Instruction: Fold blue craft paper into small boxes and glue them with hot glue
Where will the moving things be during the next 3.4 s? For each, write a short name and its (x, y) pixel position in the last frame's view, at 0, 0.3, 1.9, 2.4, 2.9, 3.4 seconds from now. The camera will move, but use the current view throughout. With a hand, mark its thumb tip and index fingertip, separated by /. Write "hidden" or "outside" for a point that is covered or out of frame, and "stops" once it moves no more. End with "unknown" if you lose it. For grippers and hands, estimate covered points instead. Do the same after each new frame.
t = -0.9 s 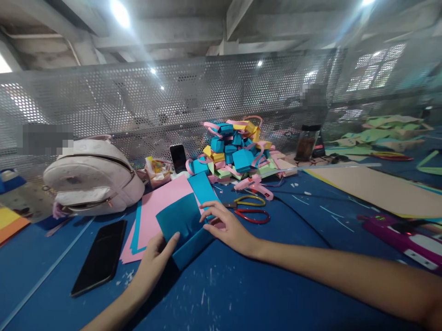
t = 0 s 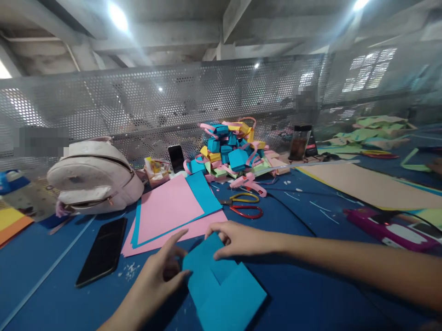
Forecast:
blue folded paper box with tall flap: (221, 285) (223, 281) (211, 244) (216, 252) (220, 259) (212, 268)
left hand: (188, 265)/(187, 230) (196, 285)/(214, 275) (200, 255)/(211, 254) (199, 262)/(212, 259) (193, 271)/(209, 255) (186, 267)/(193, 264)
right hand: (215, 261)/(206, 240) (219, 257)/(210, 237) (212, 233)/(208, 239) (211, 243)/(203, 234) (217, 243)/(224, 243) (215, 249)/(209, 249)

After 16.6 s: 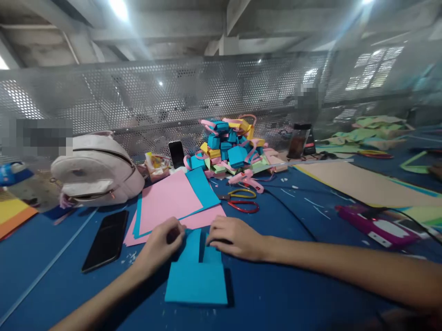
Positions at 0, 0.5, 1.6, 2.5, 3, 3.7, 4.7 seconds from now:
blue folded paper box with tall flap: (198, 271) (187, 252) (205, 259) (200, 255) (202, 261) (203, 258) (201, 253)
left hand: (186, 231)/(183, 239) (181, 208)/(180, 215) (195, 233)/(198, 253) (186, 229)/(195, 239) (189, 238)/(199, 240) (189, 242)/(206, 232) (188, 233)/(199, 238)
right hand: (211, 246)/(207, 245) (186, 219)/(185, 222) (196, 226)/(187, 225) (204, 222)/(187, 226) (190, 231)/(189, 216) (190, 233)/(195, 229) (191, 219)/(199, 221)

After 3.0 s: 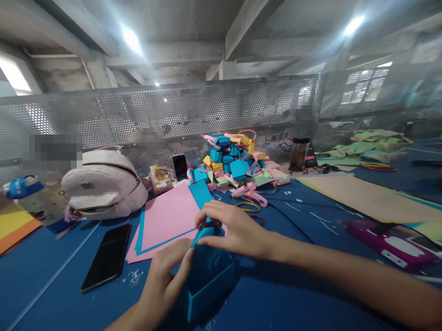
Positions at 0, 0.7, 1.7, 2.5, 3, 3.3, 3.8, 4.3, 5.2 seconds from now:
blue folded paper box with tall flap: (209, 278) (210, 274) (208, 268) (193, 248) (194, 254) (204, 266) (202, 264) (200, 263) (198, 260)
left hand: (196, 253)/(206, 255) (196, 257)/(213, 246) (195, 248)/(206, 253) (183, 225)/(186, 225) (190, 231)/(188, 228) (194, 237)/(192, 238) (193, 240)/(197, 243) (190, 238)/(195, 243) (191, 237)/(193, 226)
right hand: (198, 246)/(196, 230) (197, 247)/(202, 243) (198, 233)/(206, 235) (199, 230)/(196, 213) (197, 235)/(195, 225) (196, 226)/(196, 225) (196, 232)/(196, 228) (197, 228)/(196, 230) (198, 236)/(197, 231)

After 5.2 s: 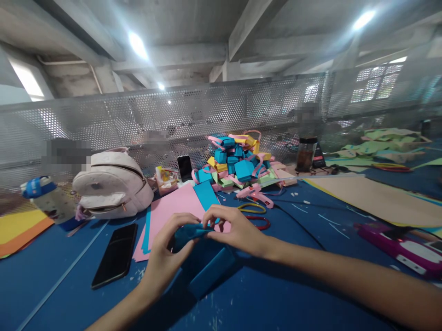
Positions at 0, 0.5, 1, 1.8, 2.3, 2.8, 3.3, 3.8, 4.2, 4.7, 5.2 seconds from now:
blue folded paper box with tall flap: (205, 259) (195, 262) (194, 263) (205, 264) (208, 268) (209, 267) (209, 259) (211, 262) stops
left hand: (198, 236)/(199, 226) (184, 227)/(201, 217) (180, 234)/(194, 235) (189, 236)/(200, 242) (193, 240)/(199, 248) (191, 238)/(198, 247) (181, 231)/(202, 229) (194, 234)/(197, 236) (197, 237)/(197, 241) (192, 233)/(188, 238) (196, 237)/(196, 243)
right hand: (204, 236)/(203, 231) (204, 240)/(202, 228) (203, 243)/(198, 233) (202, 245)/(202, 241) (200, 247)/(203, 244) (201, 244)/(204, 244) (205, 229)/(209, 232) (203, 235)/(208, 237) (202, 236)/(205, 237) (204, 232)/(207, 233) (204, 236)/(212, 241)

